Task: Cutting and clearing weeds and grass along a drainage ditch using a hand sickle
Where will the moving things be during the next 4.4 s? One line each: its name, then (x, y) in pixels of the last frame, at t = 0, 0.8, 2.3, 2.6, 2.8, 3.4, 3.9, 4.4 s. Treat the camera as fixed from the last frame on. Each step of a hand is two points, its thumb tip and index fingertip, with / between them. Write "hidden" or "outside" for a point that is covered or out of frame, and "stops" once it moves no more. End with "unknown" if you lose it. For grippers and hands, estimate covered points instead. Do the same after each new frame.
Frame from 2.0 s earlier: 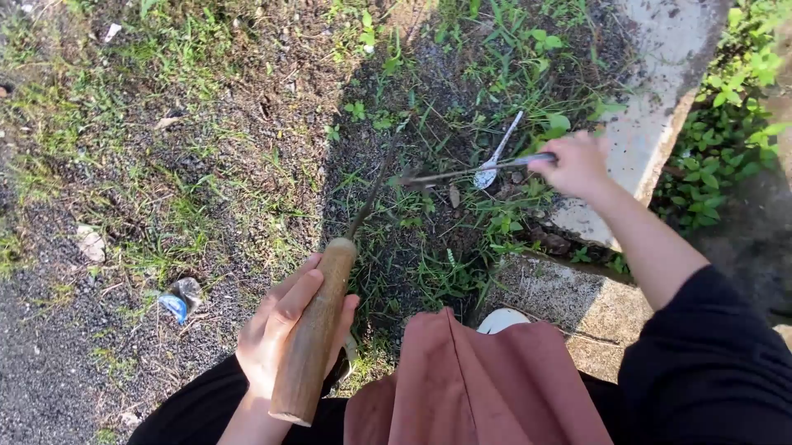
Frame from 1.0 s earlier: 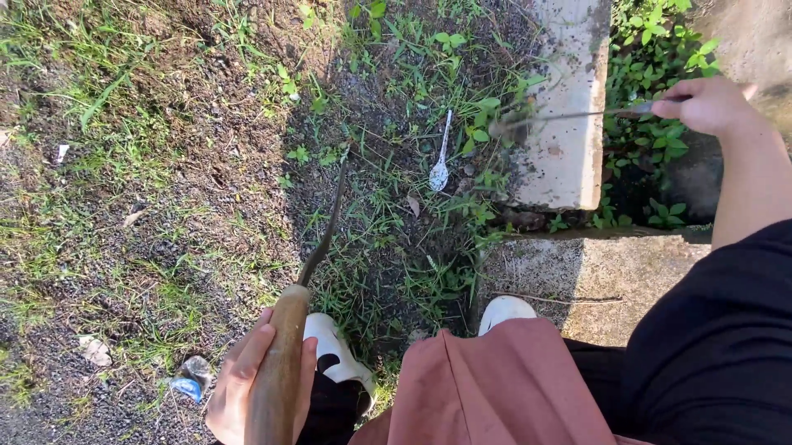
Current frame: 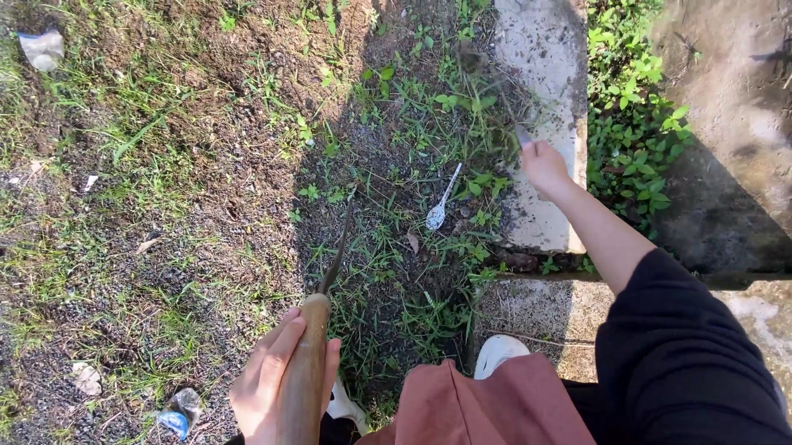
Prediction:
sickle with wooden handle: (317, 304) (318, 319) (103, 293) (115, 300) (132, 303) (105, 308) (204, 291) (320, 247)
metal hand rake with gray handle: (510, 111) (474, 139) (126, 156) (225, 193) (234, 199) (232, 168) (412, 103) (508, 163)
left hand: (339, 339)/(303, 317) (366, 328)/(308, 295) (87, 261)/(97, 267) (85, 264)/(118, 260) (108, 263)/(129, 260) (85, 277)/(101, 269) (229, 253)/(206, 261) (345, 210)/(324, 219)
right hand: (527, 141)/(525, 156) (485, 175)/(479, 197) (165, 168)/(176, 165) (259, 203)/(264, 201) (262, 203)/(275, 218) (281, 174)/(279, 165) (449, 151)/(443, 142) (523, 188)/(520, 194)

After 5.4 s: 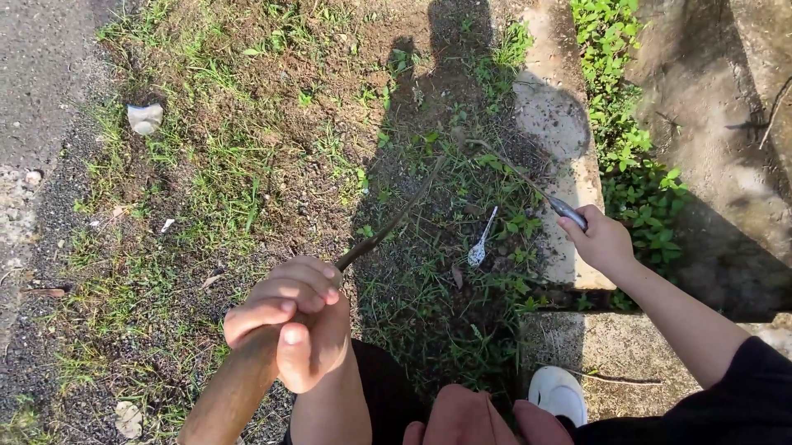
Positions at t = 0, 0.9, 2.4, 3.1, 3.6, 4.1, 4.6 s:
sickle with wooden handle: (343, 263) (356, 252) (406, 265) (616, 165) outside outside outside
metal hand rake with gray handle: (526, 180) (513, 194) (681, 169) (755, 256) outside outside outside
left hand: (296, 326)/(290, 316) (323, 310)/(316, 297) (389, 304)/(373, 283) unknown
right hand: (560, 219)/(572, 222) (547, 228)/(560, 228) (658, 201)/(668, 220) (727, 289)/(725, 300) outside outside outside

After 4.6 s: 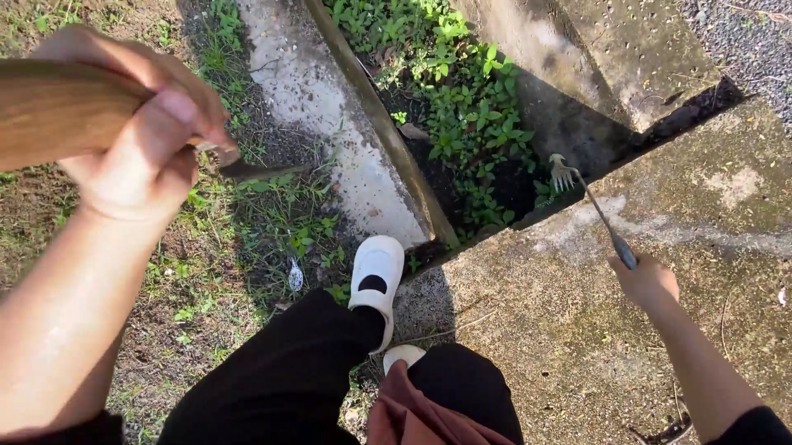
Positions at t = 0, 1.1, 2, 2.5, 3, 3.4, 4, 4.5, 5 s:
sickle with wooden handle: (204, 146) (246, 41) (328, 90) (356, 106) outside outside outside outside outside
metal hand rake with gray handle: (599, 213) (673, 229) (724, 111) outside (778, 167) outside outside outside outside
left hand: (176, 87)/(154, 89) (288, 25)/(280, 30) unknown
right hand: (611, 259)/(624, 274) (687, 242)/(716, 259) (747, 146)/(751, 173) outside (780, 218)/(771, 241) outside outside outside outside

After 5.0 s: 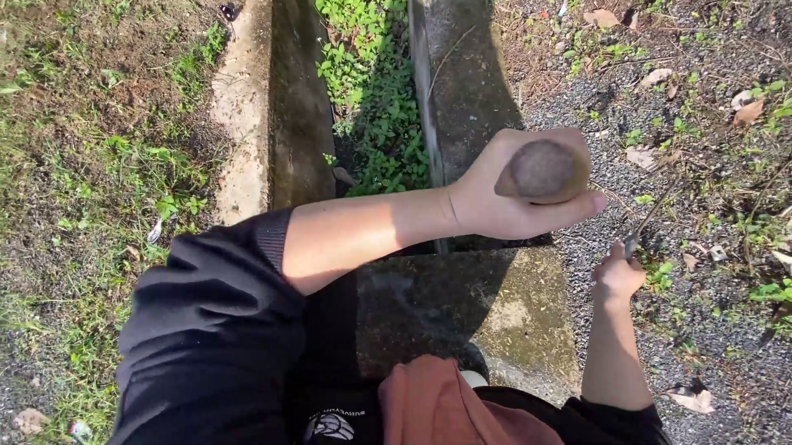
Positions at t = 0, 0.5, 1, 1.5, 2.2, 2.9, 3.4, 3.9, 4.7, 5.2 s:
sickle with wooden handle: (551, 171) (567, 204) (551, 185) (546, 212) (532, 221) (544, 201) (539, 146) (580, 173) (567, 146) (556, 170)
metal hand rake with gray handle: (648, 218) (721, 330) (713, 298) (649, 314) (715, 323) (649, 268) (649, 205) (605, 171) outside outside
left hand: (593, 208)/(579, 202) (607, 230)/(612, 200) (578, 212)/(582, 173) (563, 242)/(582, 197) (543, 246)/(557, 202) (535, 201)/(584, 169) (588, 170)/(599, 142) (567, 177)/(591, 145) (566, 160)/(562, 120) (554, 170)/(552, 154)
right hand: (619, 248)/(616, 253) (696, 368)/(675, 377) (692, 334)/(682, 352) (620, 339)/(619, 356) (671, 348)/(655, 362) (632, 308)/(615, 319) (619, 247)/(606, 253) (613, 201)/(600, 225) outside/(789, 345) (778, 340)/(756, 346)

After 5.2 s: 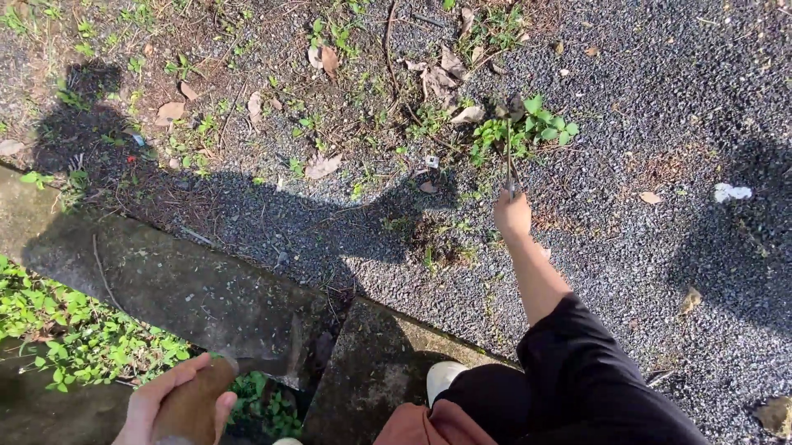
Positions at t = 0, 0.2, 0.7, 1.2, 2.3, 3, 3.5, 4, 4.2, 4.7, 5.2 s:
sickle with wooden handle: (220, 368) (218, 375) (235, 378) (231, 371) (242, 381) (226, 383) (222, 382) (214, 369) (223, 363) (233, 372) (246, 359)
metal hand rake with gray handle: (509, 158) (515, 198) (527, 147) (499, 251) (496, 147) (505, 171) (502, 163) (463, 264) (504, 218) (530, 181) (547, 212)
left hand: (210, 387)/(203, 357) (215, 405)/(198, 368) (239, 408)/(215, 367) (244, 397)/(205, 357) (232, 375)/(234, 352) (241, 415)/(199, 375) (208, 394)/(217, 371) (225, 384)/(193, 358) (236, 379)/(201, 344) (246, 388)/(214, 359) (267, 367)/(232, 327)
right hand: (507, 189)/(507, 200) (515, 234)/(510, 248) (527, 181)/(526, 191) (507, 284)/(502, 294) (499, 184)/(503, 191) (503, 201)/(498, 217) (498, 196)/(497, 206) (479, 306)/(477, 305) (504, 253)/(505, 272) (537, 209)/(531, 225) (540, 259)/(528, 273)

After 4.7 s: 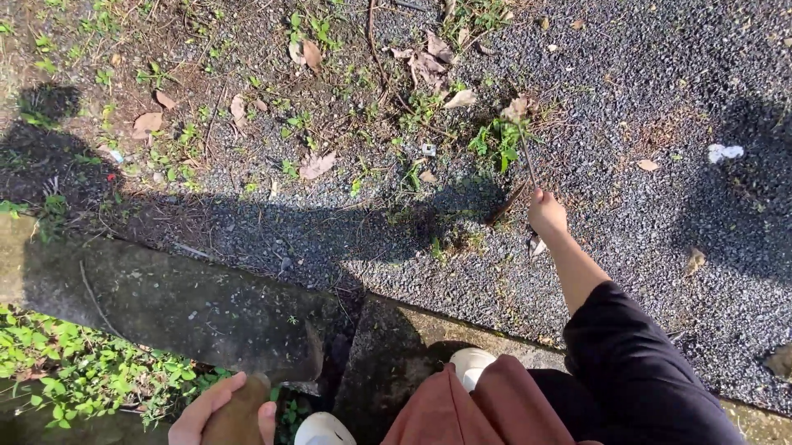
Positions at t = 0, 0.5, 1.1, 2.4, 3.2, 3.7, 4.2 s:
sickle with wooden handle: (254, 388) (268, 373) (168, 431) outside outside outside (330, 437)
metal hand rake with gray handle: (528, 161) (549, 189) (452, 217) (408, 268) (414, 270) (507, 191) (508, 128)
left hand: (269, 404)/(231, 377) (291, 378)/(249, 341) outside outside outside outside outside
right hand: (538, 187)/(532, 205) (548, 238)/(536, 252) (477, 257)/(475, 280) (451, 297)/(455, 313) (453, 295)/(458, 308) (515, 230)/(514, 243) (517, 165)/(519, 166)

